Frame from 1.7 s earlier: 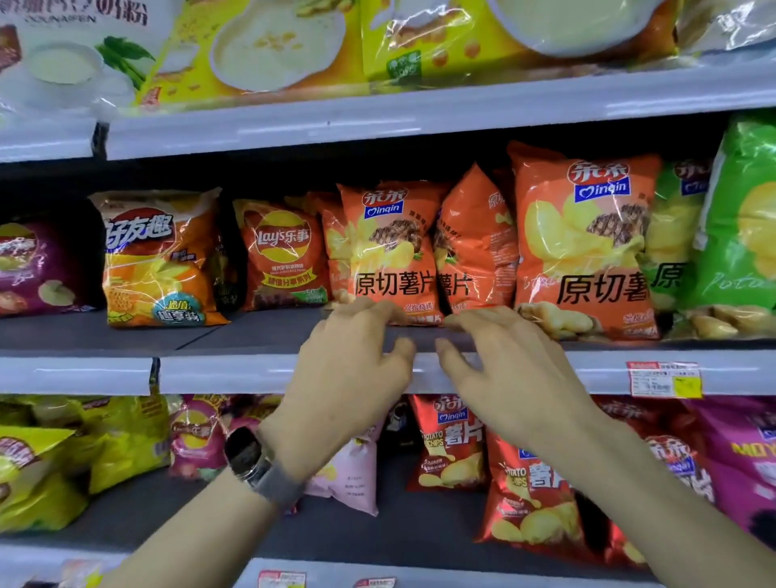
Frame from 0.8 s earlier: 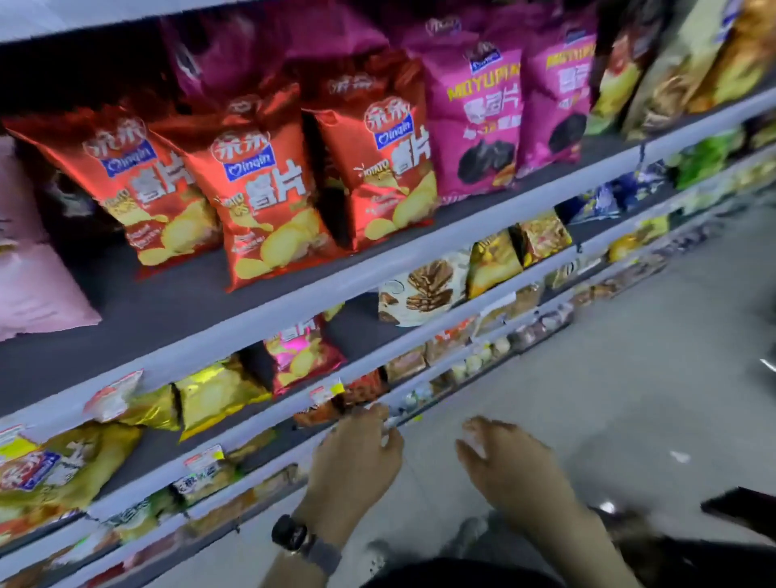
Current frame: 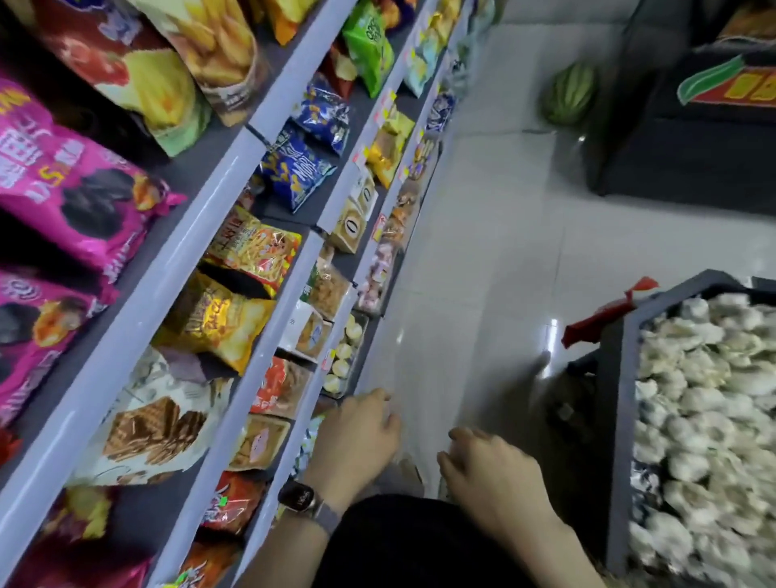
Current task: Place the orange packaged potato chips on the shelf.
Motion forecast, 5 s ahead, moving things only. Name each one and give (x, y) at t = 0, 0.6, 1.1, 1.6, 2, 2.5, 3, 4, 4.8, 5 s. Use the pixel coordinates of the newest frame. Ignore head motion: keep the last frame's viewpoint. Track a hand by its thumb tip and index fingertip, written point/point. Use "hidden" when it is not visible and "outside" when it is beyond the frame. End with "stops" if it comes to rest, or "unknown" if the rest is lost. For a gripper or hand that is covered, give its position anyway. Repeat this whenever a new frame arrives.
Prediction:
left hand: (395, 408)/(393, 392) (454, 237)/(451, 242) (518, 121)/(510, 129) (551, 25)/(542, 41) outside outside outside outside outside outside
right hand: (440, 449)/(453, 447) (503, 250)/(511, 256) (557, 110)/(559, 117) (579, 29)/(578, 41) outside outside outside outside outside outside

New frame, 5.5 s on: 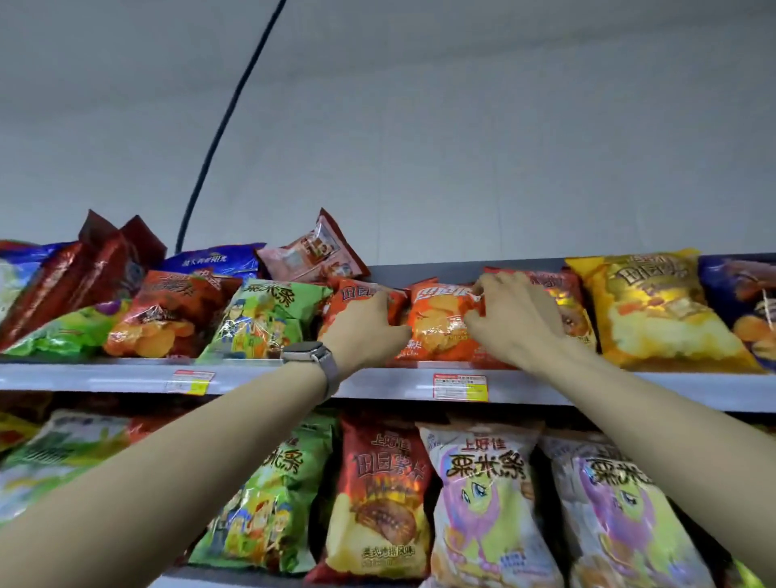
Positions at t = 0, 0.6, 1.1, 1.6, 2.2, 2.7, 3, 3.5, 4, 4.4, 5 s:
bright orange chip bag with white lettering: (439, 323) (457, 318) (453, 305) (443, 305) (409, 240) (471, 239) (477, 270) (391, 270) (360, 273) (324, 265) (278, 278)
red steak-flavor chip bag: (563, 306) (539, 314) (542, 310) (530, 310) (454, 322) (474, 335) (474, 335) (463, 323) (505, 323) (528, 319) (528, 319)
orange tomato chip bag: (358, 301) (358, 301) (358, 301) (358, 301) (358, 301) (358, 301) (358, 301) (358, 301) (358, 301) (358, 301) (341, 317)
left hand: (403, 328)/(391, 321) (481, 320)/(404, 297) (448, 289)/(409, 278) (458, 294)/(411, 288) (424, 237)/(370, 228) (491, 235)/(433, 230) (495, 270)/(440, 260) (406, 266)/(352, 260) (373, 269)/(329, 257) (331, 264)/(290, 251) (279, 278)/(243, 262)
right hand: (471, 311)/(483, 297) (518, 318)/(587, 298) (529, 313)/(585, 287) (513, 313)/(568, 286) (426, 314)/(477, 296) (526, 320)/(561, 296) (497, 312)/(545, 269) (442, 325)/(492, 291) (496, 335)/(551, 292) (450, 316)/(476, 286) (344, 323)/(412, 307)

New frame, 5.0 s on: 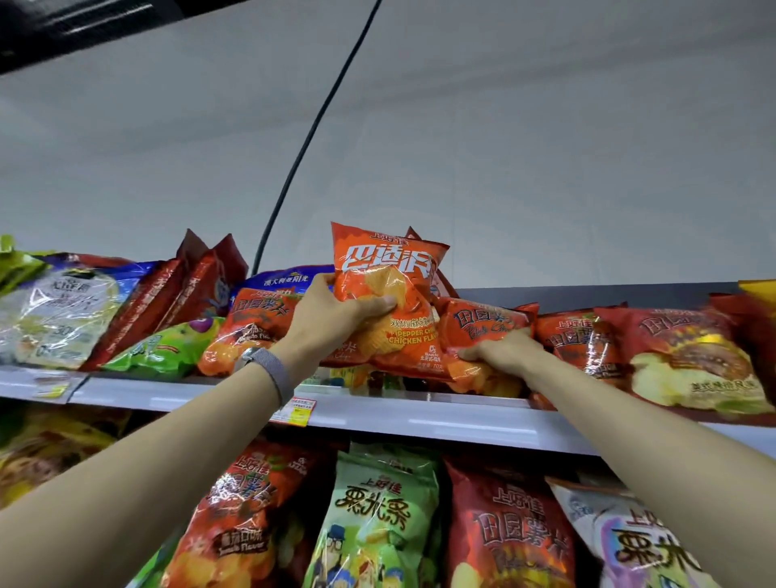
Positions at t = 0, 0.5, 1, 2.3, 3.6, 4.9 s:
bright orange chip bag with white lettering: (388, 298) (475, 334) (479, 346) stops
orange tomato chip bag: (485, 346) (584, 351) (584, 353) (596, 348) stops
dark orange tomato chip bag: (251, 331) (251, 331) (251, 331) (276, 333) (210, 262) (375, 335)
green corn stick snack bag: (343, 377) (343, 377) (343, 377) (338, 346) (266, 339) (261, 340)
left hand: (397, 297)/(348, 280) (483, 333)/(435, 316) (495, 344)/(447, 350) (283, 343)/(229, 322) (192, 276)/(156, 273) (375, 343)/(334, 321)
right hand: (450, 352)/(521, 336) (553, 354)/(637, 330) (563, 352)/(637, 330) (333, 359)/(376, 353) (225, 346)/(281, 342) (376, 377)/(386, 392)

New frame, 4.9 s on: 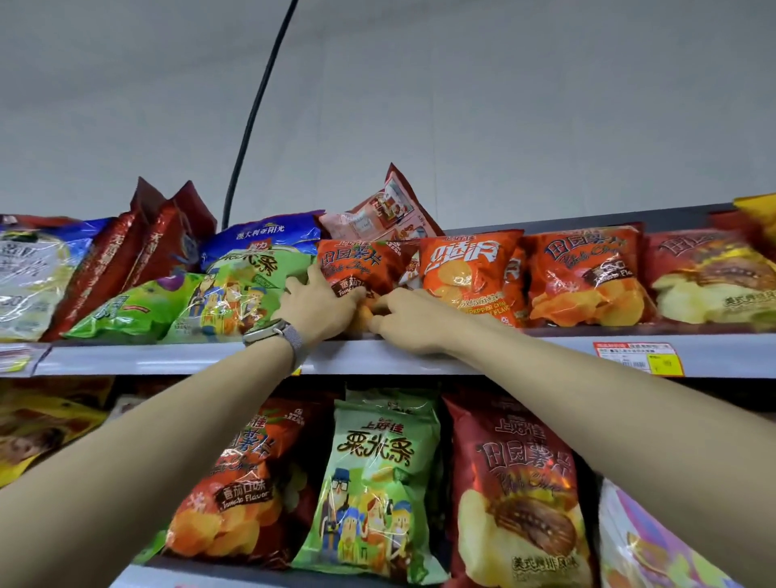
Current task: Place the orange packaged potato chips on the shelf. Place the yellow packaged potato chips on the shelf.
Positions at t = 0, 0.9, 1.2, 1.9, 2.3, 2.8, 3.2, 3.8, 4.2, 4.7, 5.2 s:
red steak-flavor chip bag: (713, 276) (713, 276) (713, 276) (713, 276) (713, 276) (713, 276) (713, 276) (713, 276) (713, 276) (733, 277) (766, 271)
yellow potato chip bag: (760, 216) (760, 216) (760, 216) outside outside (774, 118) (763, 163) outside outside outside outside
left hand: (363, 286)/(316, 267) (679, 328)/(615, 304) outside outside outside outside outside/(760, 127) outside/(758, 135) outside outside/(667, 242) outside/(728, 254)
right hand: (369, 319)/(379, 335) (724, 309)/(716, 296) outside outside outside outside outside outside outside outside outside

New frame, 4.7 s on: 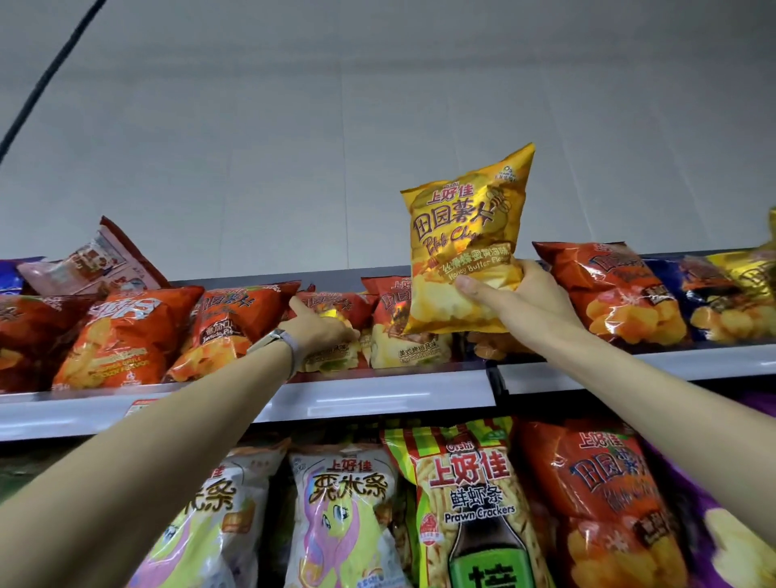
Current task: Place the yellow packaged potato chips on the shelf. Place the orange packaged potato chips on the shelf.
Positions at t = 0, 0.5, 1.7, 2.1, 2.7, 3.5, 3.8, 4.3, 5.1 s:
red steak-flavor chip bag: (332, 330) (335, 326) (273, 238) (259, 260) (301, 262) (406, 315) (406, 314) (391, 309) (391, 309)
yellow potato chip bag: (467, 245) (493, 260) (327, 304) (315, 324) (301, 323) stops
left hand: (362, 330)/(291, 300) (354, 292)/(325, 312) (251, 209)/(258, 235) (251, 237)/(212, 219) (302, 255)/(253, 222) (401, 358)/(386, 292) (394, 349)/(383, 300) (483, 374)/(476, 374) (667, 315)/(619, 249)
right hand: (454, 274)/(490, 267) (487, 287)/(529, 271) (327, 313)/(370, 317) (329, 331)/(369, 334) (358, 321)/(359, 335) (388, 306)/(413, 324) (413, 335)/(439, 321) (490, 355)/(505, 363) (742, 313)/(751, 305)

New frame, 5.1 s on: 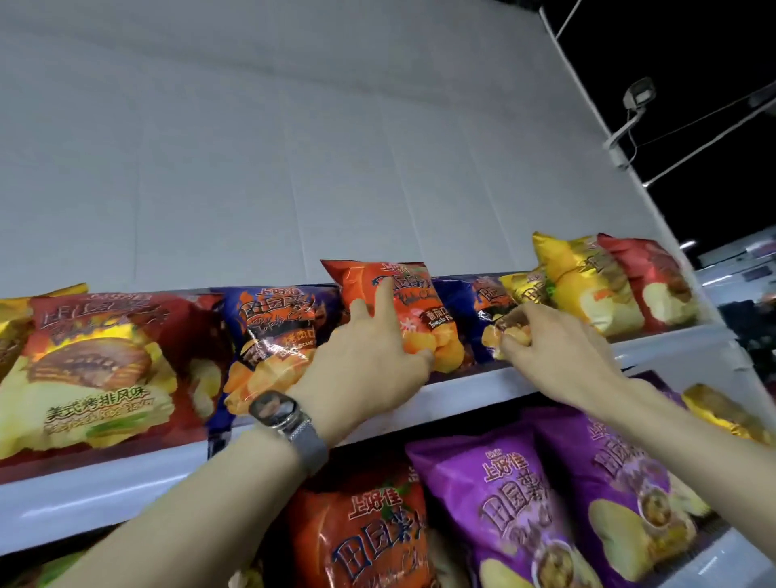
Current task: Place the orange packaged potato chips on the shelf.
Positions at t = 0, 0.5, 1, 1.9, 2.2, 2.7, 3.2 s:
orange tomato chip bag: (403, 313) (396, 319) (381, 261) (362, 188) (435, 207) (463, 297) (467, 318)
dark blue barbecue chip bag: (483, 315) (484, 318) (484, 310) (399, 325) (411, 317) stops
left hand: (430, 344)/(388, 269) (449, 307)/(360, 271) (425, 263)/(344, 205) (407, 189)/(326, 141) (478, 207)/(414, 161) (515, 288)/(457, 256) (503, 318)/(450, 289)
right hand: (503, 335)/(513, 326) (484, 320)/(523, 303) (483, 330)/(522, 298) (385, 335)/(439, 293) (472, 335)/(498, 311) (553, 344)/(548, 330) (545, 340)/(544, 356)

